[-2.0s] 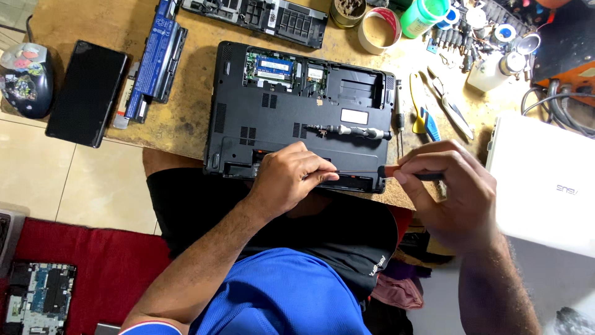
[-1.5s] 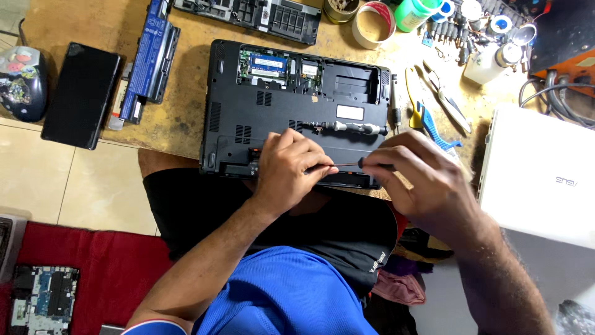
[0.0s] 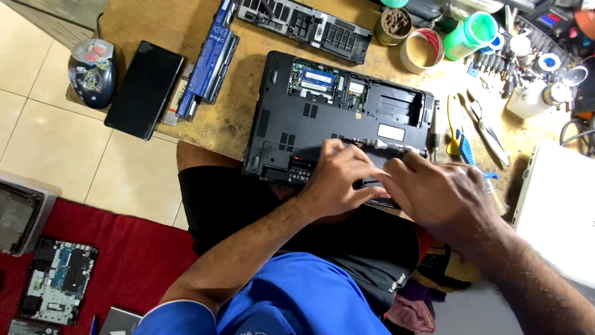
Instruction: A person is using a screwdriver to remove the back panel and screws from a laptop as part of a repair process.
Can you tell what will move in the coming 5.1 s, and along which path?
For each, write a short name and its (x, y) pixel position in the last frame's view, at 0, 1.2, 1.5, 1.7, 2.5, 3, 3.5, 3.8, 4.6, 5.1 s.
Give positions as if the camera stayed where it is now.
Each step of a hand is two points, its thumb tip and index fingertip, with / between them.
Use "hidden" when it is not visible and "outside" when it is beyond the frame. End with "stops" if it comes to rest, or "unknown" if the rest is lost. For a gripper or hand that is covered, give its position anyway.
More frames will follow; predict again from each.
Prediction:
red and black handled screwdriver: (383, 182) (394, 184) (388, 181) (385, 181) (384, 185) (384, 186) (380, 186) (381, 188) (366, 145) (307, 142)
left hand: (383, 188)/(380, 178) (327, 44)/(319, 52) (326, 39)/(321, 45) (324, 34)/(325, 24) (280, 111)/(273, 123) (289, 117)/(288, 115) (287, 116)/(288, 113) (287, 114)/(287, 111) (294, 137)/(294, 134) (266, 148)/(263, 147)
right hand: (383, 183)/(386, 173) (384, 186)/(378, 148) (385, 186)/(375, 157) (388, 183)/(374, 166) (386, 187)/(380, 153) (387, 188)/(383, 171) (384, 186)/(374, 169) (382, 187)/(377, 152) (362, 155)/(365, 146) (303, 145)/(304, 131)

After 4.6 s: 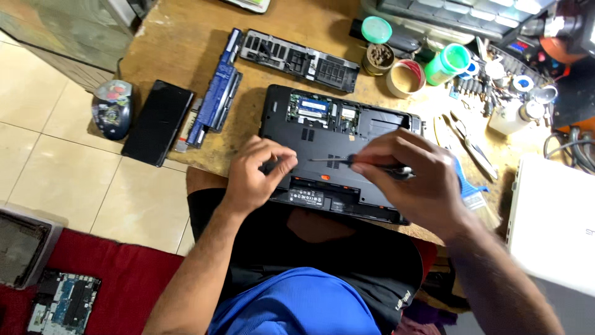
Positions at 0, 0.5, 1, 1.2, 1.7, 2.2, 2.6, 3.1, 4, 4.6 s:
red and black handled screwdriver: (356, 162) (304, 162) (281, 170) (270, 175) hidden hidden hidden hidden hidden (346, 145)
left hand: (293, 159)/(292, 156) (268, 169)/(265, 169) (279, 187)/(275, 179) (274, 188)/(274, 177) (280, 180)/(267, 174) (273, 173)/(268, 186) (273, 173)/(268, 185) (273, 172)/(270, 182) (287, 194)/(275, 152) (277, 160)/(278, 133)
right hand: (353, 171)/(354, 163) (301, 164)/(301, 152) (279, 167)/(279, 164) (267, 176)/(269, 170) (266, 181)/(259, 167) (273, 173)/(276, 177) (269, 178)/(265, 176) (276, 178)/(265, 175) (276, 179)/(258, 168) (343, 153)/(347, 145)

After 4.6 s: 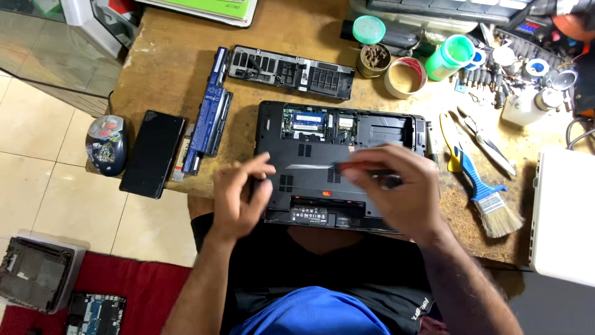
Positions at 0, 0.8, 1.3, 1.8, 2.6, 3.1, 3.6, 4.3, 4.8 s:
red and black handled screwdriver: (342, 167) (427, 185) (422, 191) (453, 167) (482, 144) (448, 144) (443, 143) (436, 143) (438, 142)
left hand: (274, 183)/(273, 155) (308, 78)/(306, 78) (342, 110)/(332, 120) (393, 128)/(390, 131) (431, 154)/(429, 150) (419, 159)/(428, 151) (442, 153)/(438, 145) (299, 76)/(306, 78) (304, 78)/(307, 77)
right hand: (340, 176)/(343, 167) (435, 190)/(437, 187) (431, 198)/(431, 194) (459, 172)/(465, 169) (482, 148)/(487, 146) (460, 141)/(455, 144) (441, 145)/(450, 129) (442, 141)/(433, 121) (445, 140)/(425, 118)

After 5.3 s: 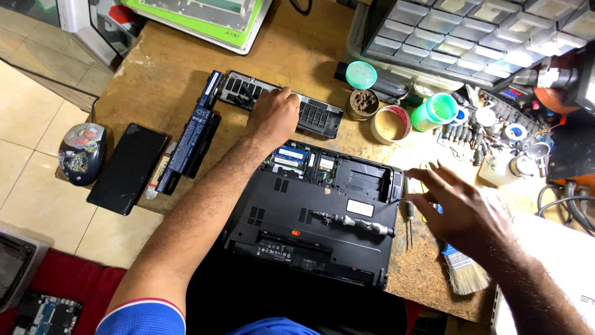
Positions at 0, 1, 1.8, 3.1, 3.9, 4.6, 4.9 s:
red and black handled screwdriver: (409, 198) (414, 201) (418, 200) (457, 169) (423, 168) hidden hidden
left hand: (294, 107)/(294, 106) (411, 163)/(401, 167) (408, 165)/(398, 171) (407, 171)/(404, 167) (396, 175)/(402, 175) (417, 172)/(413, 168) (414, 175)/(412, 167)
right hand: (416, 197)/(406, 175) (418, 199)/(411, 160) (422, 202)/(413, 176) (463, 172)/(462, 173) (425, 162)/(428, 166) (423, 159)/(422, 149) (419, 163)/(416, 151)

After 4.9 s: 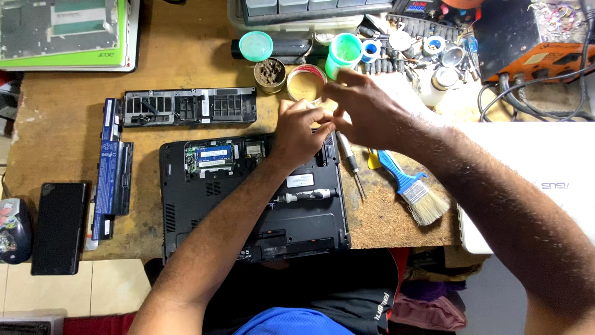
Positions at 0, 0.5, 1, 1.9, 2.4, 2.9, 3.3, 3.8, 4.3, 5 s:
red and black handled screwdriver: hidden hidden hidden (317, 102) (193, 143) (141, 175) (124, 182) (123, 180) (131, 177) (109, 176)
left hand: (337, 127)/(333, 120) (334, 125)/(330, 123) (314, 122)/(314, 113) (213, 100)/(213, 92) (141, 169)/(159, 176) (132, 200)/(137, 193) (133, 200)/(138, 195) (141, 193)/(145, 189) (147, 192)/(147, 188) (158, 190)/(133, 177)
right hand: (333, 115)/(327, 103) (334, 111)/(320, 95) (335, 117)/(327, 105) (321, 107)/(323, 108) (201, 145)/(196, 139) (143, 174)/(143, 173) (125, 181)/(123, 181) (127, 178)/(122, 180) (132, 176)/(133, 171) (117, 188)/(119, 182)

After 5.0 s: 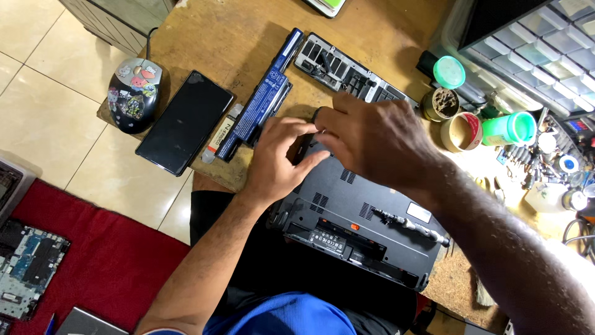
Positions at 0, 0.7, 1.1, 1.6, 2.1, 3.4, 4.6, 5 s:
red and black handled screwdriver: (318, 121) hidden hidden hidden (380, 102) hidden (486, 254) (446, 237)
gray and white precision screwdriver: (412, 226) (412, 226) (412, 226) (412, 226) (412, 226) (425, 216) (478, 254) (478, 254)
left hand: (325, 153)/(315, 128) (311, 135)/(301, 155) (316, 135)/(311, 149) (336, 161)/(320, 119) (314, 135)/(315, 106) (380, 180)/(374, 195) (407, 232)/(405, 227) (390, 227)/(398, 225)
right hand: (320, 137)/(319, 130) (334, 135)/(324, 127) (334, 136)/(323, 130) (341, 134)/(344, 110) (372, 103)/(374, 103) (423, 232)/(425, 221) (496, 253)/(531, 254) (447, 238)/(457, 229)

